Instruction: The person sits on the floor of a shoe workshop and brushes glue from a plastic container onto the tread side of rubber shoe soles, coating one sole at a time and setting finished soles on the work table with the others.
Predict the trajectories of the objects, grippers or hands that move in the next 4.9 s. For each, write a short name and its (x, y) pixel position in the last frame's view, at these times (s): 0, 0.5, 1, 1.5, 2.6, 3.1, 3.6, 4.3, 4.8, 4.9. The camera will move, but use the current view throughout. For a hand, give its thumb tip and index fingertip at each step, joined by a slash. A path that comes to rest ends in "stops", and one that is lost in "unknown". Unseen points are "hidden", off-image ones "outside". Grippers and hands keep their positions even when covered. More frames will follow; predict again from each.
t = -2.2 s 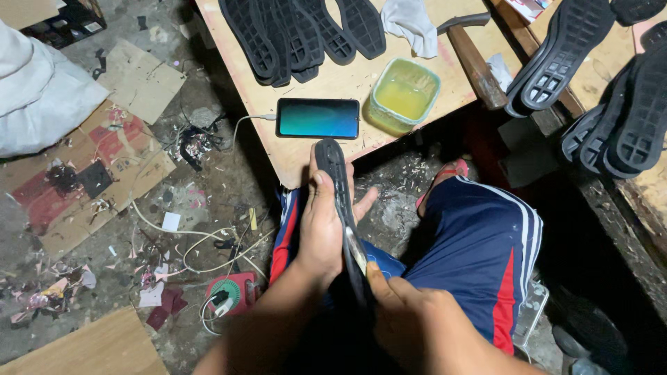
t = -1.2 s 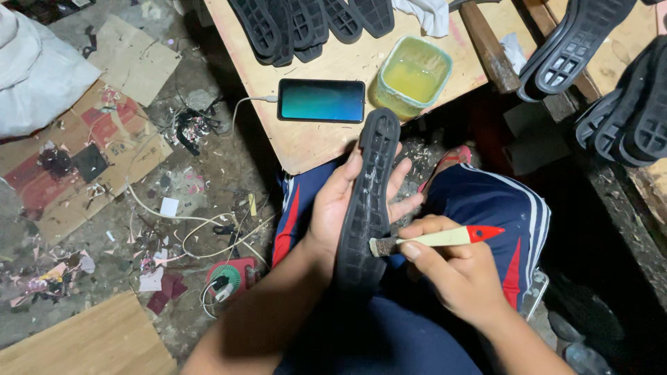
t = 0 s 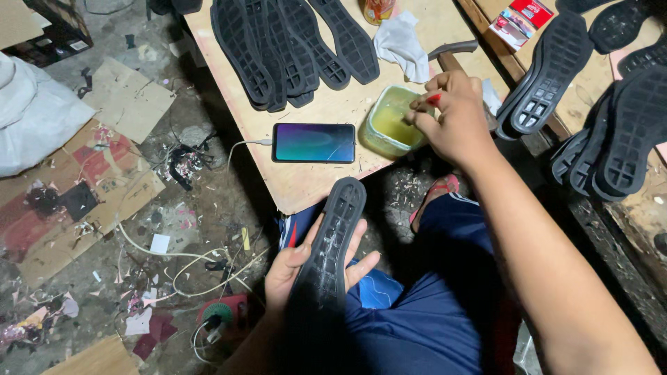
black rubber shoe sole: (326, 266) (326, 261) (357, 261) (360, 270) (347, 266) (328, 259) (334, 260) (347, 271) (349, 264) (351, 262)
red-tipped glue brush: (425, 104) (442, 116) (455, 204) (452, 216) (452, 189) (418, 112) (465, 142) (482, 206) (470, 264) (452, 272)
left hand: (305, 251)/(338, 203) (306, 258)/(333, 197) (352, 277)/(360, 193) (352, 295)/(373, 200) (335, 291)/(353, 203) (308, 279)/(333, 201) (307, 284)/(344, 197) (323, 300)/(362, 204) (318, 283)/(363, 199) (317, 286)/(372, 197)
right hand: (412, 118)/(418, 108) (433, 120)/(435, 112) (448, 207)/(448, 194) (434, 221)/(439, 202) (440, 187)/(442, 182) (402, 122)/(409, 113) (458, 137)/(453, 135) (460, 210)/(462, 197) (444, 268)/(448, 251) (434, 284)/(434, 266)

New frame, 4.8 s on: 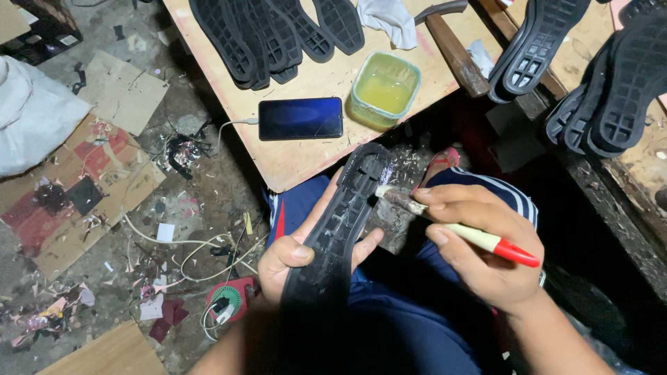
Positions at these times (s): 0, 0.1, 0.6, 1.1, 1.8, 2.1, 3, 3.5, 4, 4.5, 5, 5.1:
black rubber shoe sole: (336, 234) (336, 232) (335, 230) (340, 217) (352, 232) (352, 237) (310, 231) (326, 211) (353, 209) (355, 194) (363, 168) (362, 166)
red-tipped glue brush: (456, 227) (439, 237) (424, 267) (435, 264) (405, 249) (433, 215) (405, 78) (465, 129) (447, 215) (439, 266) (450, 277) (445, 299)
left hand: (302, 253)/(350, 171) (299, 254)/(358, 168) (309, 248)/(359, 166) (307, 221)/(355, 153) (323, 236)/(373, 164) (323, 251)/(377, 170) (271, 233)/(332, 184) (288, 223)/(341, 165) (313, 221)/(367, 159) (318, 195)/(364, 154) (323, 178)/(371, 134) (322, 177)/(371, 132)
right hand: (432, 233)/(434, 215) (422, 250)/(421, 231) (408, 270)/(404, 253) (413, 266)/(410, 248) (386, 248)/(389, 229) (410, 225)/(411, 206) (399, 86)/(402, 73) (474, 118)/(460, 119) (430, 225)/(435, 207) (415, 271)/(418, 257) (437, 287)/(437, 269) (426, 305)/(430, 290)

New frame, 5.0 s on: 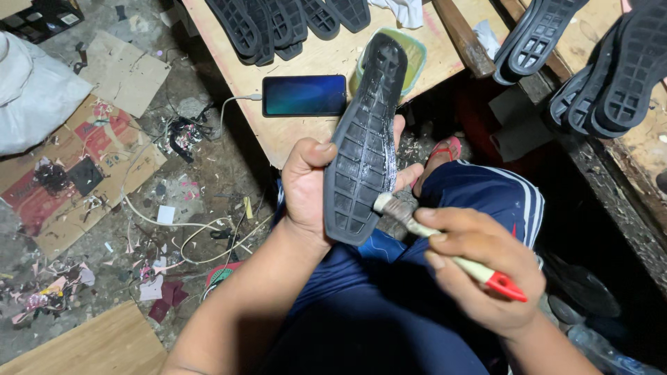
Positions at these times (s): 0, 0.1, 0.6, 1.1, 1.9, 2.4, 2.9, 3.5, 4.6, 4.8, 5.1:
black rubber shoe sole: (367, 141) (365, 139) (365, 136) (391, 156) (343, 142) (310, 165) (323, 161) (363, 150) (364, 147) (362, 144) (365, 136)
red-tipped glue brush: (450, 250) (445, 270) (424, 282) (434, 236) (519, 146) (409, 62) (443, 91) (430, 169) (408, 254) (417, 259) (436, 252)
left hand: (326, 149)/(376, 107) (326, 149)/(375, 105) (325, 143)/(370, 94) (352, 152)/(394, 105) (303, 140)/(341, 89) (271, 155)/(311, 112) (286, 152)/(316, 105) (332, 134)/(354, 94) (332, 114)/(357, 85) (325, 107)/(353, 87) (327, 104)/(358, 77)
right hand: (437, 260)/(438, 242) (425, 277)/(430, 260) (403, 278)/(408, 263) (423, 250)/(424, 225) (518, 159)/(517, 139) (401, 70)/(404, 56) (454, 73)/(454, 73) (416, 173)/(421, 161) (388, 268)/(386, 250) (404, 277)/(399, 262) (417, 268)/(419, 253)

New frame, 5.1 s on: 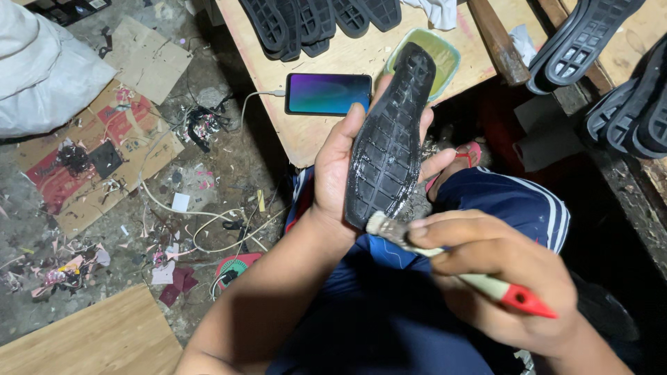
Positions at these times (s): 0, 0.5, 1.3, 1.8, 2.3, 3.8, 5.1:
black rubber shoe sole: (390, 141) (393, 148) (364, 168) (333, 180) (351, 191) (384, 196) (367, 139)
red-tipped glue brush: (461, 269) (477, 243) (537, 62) (456, 44) (505, 104) (485, 159) (434, 262)
left hand: (354, 106)/(387, 79) (353, 121)/(396, 84) (247, 171)/(352, 116) (246, 160)/(338, 125) (285, 163)/(345, 122) (317, 151)/(401, 130) (293, 104)/(366, 76)
right hand: (438, 283)/(443, 269) (453, 246)/(462, 222) (518, 60)/(522, 48) (441, 50)/(450, 40) (506, 91)/(495, 92) (457, 166)/(466, 149) (413, 265)/(414, 252)

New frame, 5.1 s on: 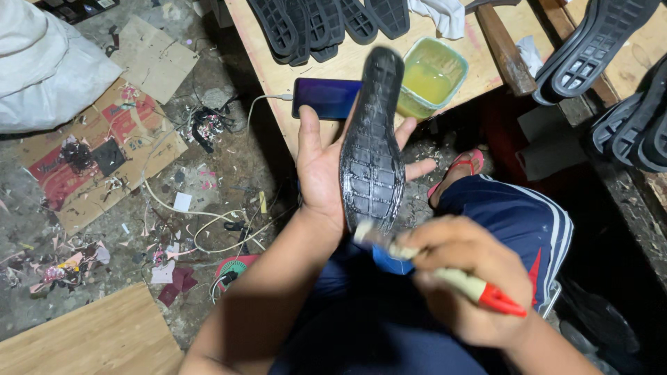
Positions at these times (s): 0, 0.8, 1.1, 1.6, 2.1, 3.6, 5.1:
black rubber shoe sole: (373, 146) (366, 125) (363, 122) (358, 127) (373, 152) (369, 228) (362, 232)
red-tipped glue brush: (440, 271) (429, 294) (430, 296) (452, 273) (498, 214) (497, 196) (512, 162)
left hand: (301, 109)/(374, 83) (292, 93)/(373, 59) (283, 93)/(374, 56) (280, 105)/(365, 66) (299, 132)/(391, 114) (305, 178)/(386, 169) (310, 176)/(391, 157)
right hand: (418, 273)/(420, 260) (412, 292)/(411, 280) (414, 295)/(414, 282) (432, 277)/(438, 262) (474, 218)/(484, 207) (489, 204)/(498, 186) (508, 157)/(521, 151)

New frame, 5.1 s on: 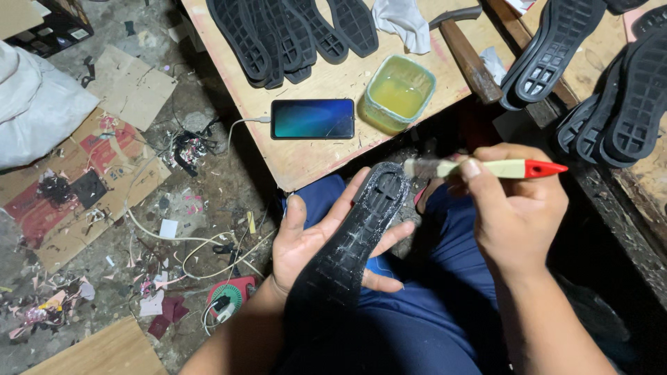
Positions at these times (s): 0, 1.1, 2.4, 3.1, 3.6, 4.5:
black rubber shoe sole: (347, 248) (311, 230) (359, 211) (386, 173) (413, 208) (378, 255)
red-tipped glue brush: (485, 169) (433, 76) (404, 241) (424, 289) (458, 256) (589, 198)
left hand: (291, 197)/(370, 171) (258, 196)/(324, 174) (299, 170)/(370, 149) (329, 120)/(395, 110) (365, 156)/(432, 147) (321, 199)/(411, 204)
right hand: (480, 164)/(492, 157) (422, 86)/(428, 76) (391, 247)/(393, 235) (409, 282)/(414, 274) (423, 262)/(433, 256) (563, 194)/(576, 187)

